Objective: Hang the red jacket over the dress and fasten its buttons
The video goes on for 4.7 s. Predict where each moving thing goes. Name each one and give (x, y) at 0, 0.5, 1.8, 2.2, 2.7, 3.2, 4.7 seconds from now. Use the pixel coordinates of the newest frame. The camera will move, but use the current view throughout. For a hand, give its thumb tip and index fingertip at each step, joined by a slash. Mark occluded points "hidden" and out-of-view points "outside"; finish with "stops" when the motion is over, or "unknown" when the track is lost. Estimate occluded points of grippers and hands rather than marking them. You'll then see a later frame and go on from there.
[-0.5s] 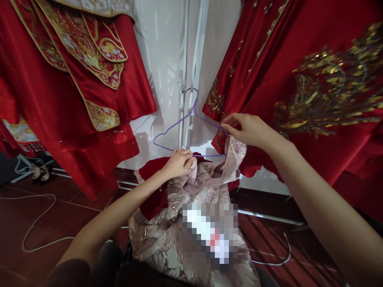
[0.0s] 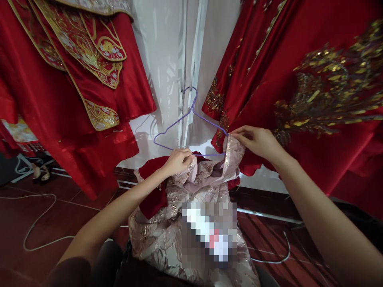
short red jacket: (154, 195) (154, 195) (154, 195) (154, 195) (154, 195) (156, 185) (151, 164)
left hand: (193, 157)/(192, 163) (197, 156)/(197, 162) (147, 141)/(150, 146) (156, 131)/(158, 135) (160, 168)/(151, 153) (157, 178)/(154, 162) (148, 136)/(148, 138)
right hand: (234, 136)/(232, 134) (227, 126)/(224, 126) (230, 124)/(232, 133) (228, 126)/(231, 137) stops

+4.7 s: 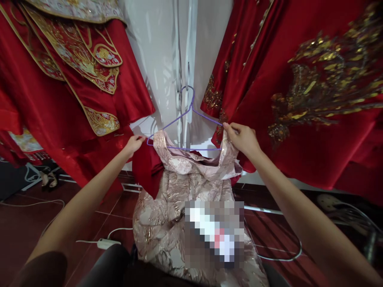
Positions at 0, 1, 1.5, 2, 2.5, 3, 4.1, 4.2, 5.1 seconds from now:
pale pink brocade dress: (191, 199) (177, 227) stops
short red jacket: (148, 167) (171, 153) (173, 153) (174, 151) (187, 151) (185, 155) (188, 157) stops
purple wire hanger: (191, 129) (188, 112) stops
left hand: (147, 138)/(147, 141) (171, 130)/(169, 130) (171, 135)/(168, 136) (171, 135)/(167, 134) (175, 137)/(171, 135) (172, 135)/(168, 134) (183, 155)/(185, 152) (183, 156)/(186, 153) (191, 153)/(191, 155)
right hand: (225, 124)/(231, 137) (203, 133)/(209, 132) unknown

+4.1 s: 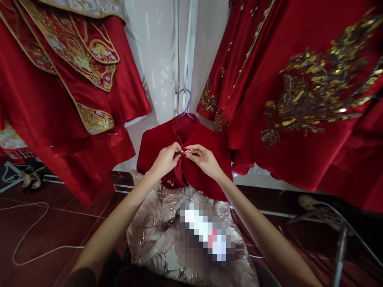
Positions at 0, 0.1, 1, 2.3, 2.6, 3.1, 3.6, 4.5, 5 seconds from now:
left hand: (180, 156)/(182, 153) (180, 156)/(183, 153) (188, 154)/(188, 156) (197, 170)/(195, 176) (184, 181)/(185, 179) (160, 151)/(159, 147) (188, 181)/(190, 181) (165, 168)/(160, 159) (165, 166)/(164, 160)
right hand: (188, 156)/(187, 150) (188, 155)/(187, 150) (190, 152)/(190, 146) (187, 191)/(185, 182) (196, 178)/(190, 174) (196, 175)/(191, 168) (188, 180)/(187, 170) (178, 168)/(177, 166) (169, 161)/(169, 159)

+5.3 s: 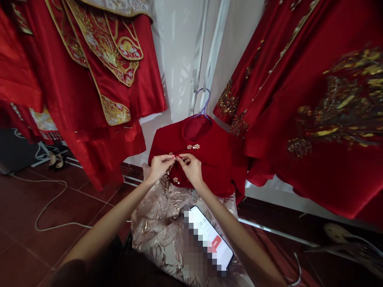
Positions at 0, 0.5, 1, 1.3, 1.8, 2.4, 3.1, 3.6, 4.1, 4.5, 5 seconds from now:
left hand: (175, 161)/(175, 157) (173, 163)/(172, 159) (177, 182)/(180, 184) (172, 185)/(176, 184) (178, 186)/(180, 185) (180, 188)/(182, 186) (175, 186)/(178, 181) (177, 189)/(181, 187) (179, 190)/(182, 188) (178, 189)/(181, 187) (183, 186)/(181, 184)
right hand: (180, 159)/(180, 157) (182, 161)/(178, 159) (197, 183)/(195, 178) (193, 184)/(196, 182) (187, 185)/(191, 185) (185, 184)/(187, 186) (188, 188)/(187, 180) (191, 186)/(188, 184) (186, 189)/(186, 184) stops

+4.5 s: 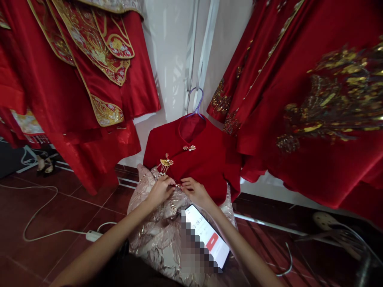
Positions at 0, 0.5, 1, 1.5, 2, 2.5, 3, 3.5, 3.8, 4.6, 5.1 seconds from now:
short red jacket: (191, 161) (191, 161) (190, 161) (190, 161) (190, 161) (191, 160) (193, 160) (194, 161) (197, 162) (198, 159) (200, 141)
left hand: (174, 188)/(176, 186) (179, 185)/(176, 183) (177, 185)/(175, 183) (177, 186)/(175, 184) (178, 187)/(175, 185) (172, 161)/(173, 163) (175, 162)/(173, 158) (193, 151)/(193, 149) (198, 153)/(196, 150) (171, 144)/(167, 123) (154, 133)/(157, 131)
right hand: (182, 188)/(181, 183) (182, 189)/(181, 183) (181, 188)/(181, 182) (181, 188)/(180, 183) (181, 189)/(180, 184) (191, 187)/(193, 181) (189, 187)/(190, 181) (206, 202)/(204, 196) (211, 203)/(208, 198) (190, 137)/(212, 135) (218, 137)/(229, 142)

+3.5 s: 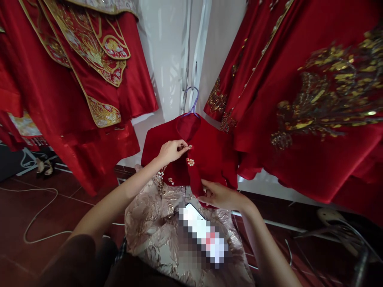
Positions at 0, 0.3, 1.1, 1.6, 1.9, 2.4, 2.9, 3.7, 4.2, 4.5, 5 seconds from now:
pale pink brocade dress: (177, 222) (177, 222) (177, 222) (177, 222) (177, 222) (187, 197) (187, 198) (183, 212) (185, 209) (180, 205) (180, 205)
short red jacket: (189, 159) (191, 160) (192, 157) (194, 139) (194, 140) (149, 180) (155, 179) stops
purple wire hanger: (191, 112) (191, 112) (191, 112) (191, 112) (191, 112) (191, 112) (191, 112) (191, 112) (190, 130) stops
left hand: (189, 149)/(189, 148) (194, 151)/(192, 149) (168, 143)/(163, 122) (150, 133)/(153, 130) (148, 129)/(150, 129) (152, 146)/(151, 142) (155, 129)/(152, 138) (183, 164)/(182, 169) (195, 161)/(194, 164) (188, 160)/(189, 165) (191, 162)/(191, 166)
right hand: (201, 200)/(200, 194) (206, 200)/(204, 196) (186, 136)/(208, 134) (214, 135)/(225, 140) (217, 138)/(229, 145) (238, 132)/(236, 136) (243, 135)/(240, 142) (229, 178)/(230, 183) (235, 141)/(232, 143) (252, 147)/(250, 147) (254, 149)/(251, 147)

